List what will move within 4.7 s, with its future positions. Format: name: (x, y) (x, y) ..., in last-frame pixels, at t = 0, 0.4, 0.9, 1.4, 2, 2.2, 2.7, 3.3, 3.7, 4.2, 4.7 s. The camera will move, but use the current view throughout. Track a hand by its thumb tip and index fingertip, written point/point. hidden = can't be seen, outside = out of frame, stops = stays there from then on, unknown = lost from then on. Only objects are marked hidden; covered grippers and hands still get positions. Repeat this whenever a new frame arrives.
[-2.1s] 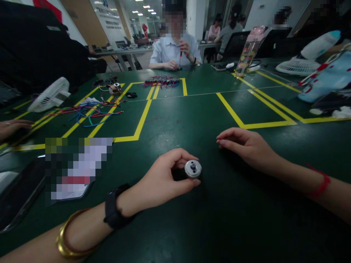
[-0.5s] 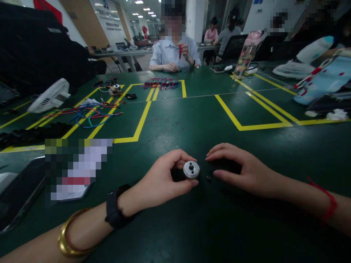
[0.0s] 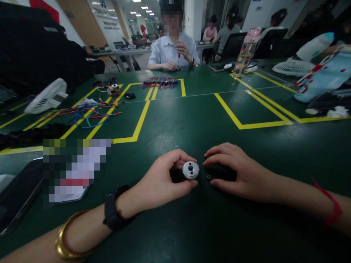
small black gear: (208, 178) (195, 163) (192, 168) (192, 168) (192, 168) (192, 168) (208, 168) (209, 175) (208, 173) (191, 167) (192, 168)
right hand: (215, 183)/(206, 169) (199, 167)/(195, 163) (213, 147)/(210, 133) (215, 150)/(215, 127) (199, 157)/(160, 118) (200, 173)/(192, 165) (212, 170)/(208, 169) (223, 141)/(221, 141) (213, 176)/(208, 173) (194, 173)/(192, 171) (209, 151)/(209, 153)

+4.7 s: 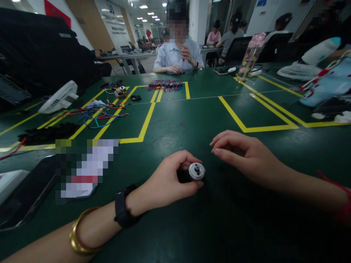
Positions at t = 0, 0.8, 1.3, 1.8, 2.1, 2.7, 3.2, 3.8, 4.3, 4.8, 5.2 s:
small black gear: (197, 169) (197, 169) (210, 176) (213, 176) (213, 176) (197, 166) (197, 168) (197, 168) (208, 161) (215, 178) (215, 178)
right hand: (215, 153)/(214, 155) (203, 168)/(200, 154) (215, 180)/(211, 176) (226, 147)/(222, 146) (218, 173)/(214, 167) (201, 171)/(196, 167) (222, 155)/(218, 152) (217, 166)/(213, 165) (211, 165)/(209, 163) (231, 144)/(226, 142) (222, 167)/(217, 160)

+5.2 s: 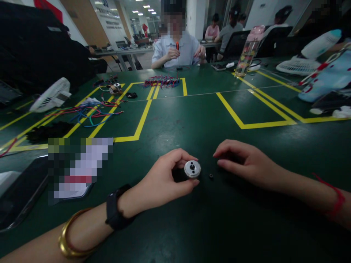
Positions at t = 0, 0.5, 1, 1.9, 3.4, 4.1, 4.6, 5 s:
small black gear: (211, 176) (193, 165) (193, 168) stops
right hand: (218, 165)/(214, 158) (199, 167)/(192, 164) (206, 161)/(201, 158) (207, 167)/(200, 158) (217, 177)/(211, 170) (198, 171)/(193, 169) (204, 171)/(193, 163) (225, 140)/(222, 141)

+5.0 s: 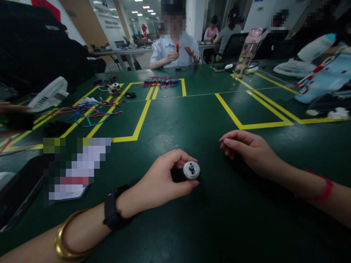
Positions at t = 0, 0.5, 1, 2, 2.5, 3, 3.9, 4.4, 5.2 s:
small black gear: (192, 168) (192, 168) (196, 157) (211, 174) (191, 167) (192, 167) (191, 165) (211, 175) (209, 175)
right hand: (225, 140)/(221, 141) (216, 159)/(213, 159) (198, 162)/(198, 159) (218, 176)/(212, 168) (198, 169)/(191, 167) (219, 149)/(219, 152) (197, 168)/(191, 167) (217, 180)/(211, 174) (215, 178)/(210, 175)

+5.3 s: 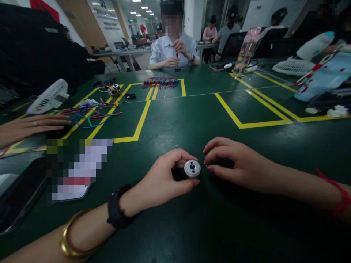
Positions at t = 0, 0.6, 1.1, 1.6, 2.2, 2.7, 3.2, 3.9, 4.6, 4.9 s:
small black gear: (206, 165) (193, 166) (193, 166) (193, 166) (211, 173) (211, 174) (203, 164) (193, 166) (193, 166) (195, 158)
right hand: (211, 169)/(206, 168) (215, 158)/(210, 155) (216, 162)/(212, 162) (202, 168)/(193, 161) (217, 178)/(210, 170) (221, 158)/(217, 155) (207, 168)/(203, 166) (218, 154)/(214, 152) (210, 170)/(202, 164) (201, 161)/(197, 159)

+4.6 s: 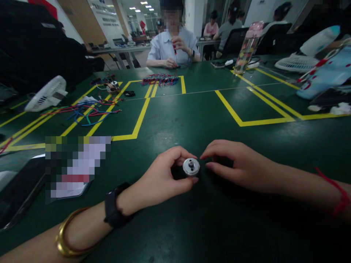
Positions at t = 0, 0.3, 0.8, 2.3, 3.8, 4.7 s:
small black gear: (191, 164) (194, 157) (211, 173) (211, 173) (209, 174) (201, 162)
right hand: (209, 168)/(201, 163) (200, 159)/(196, 158) (217, 168)/(213, 163) (210, 157)/(210, 154) (215, 178)/(209, 175) (206, 167)/(201, 164)

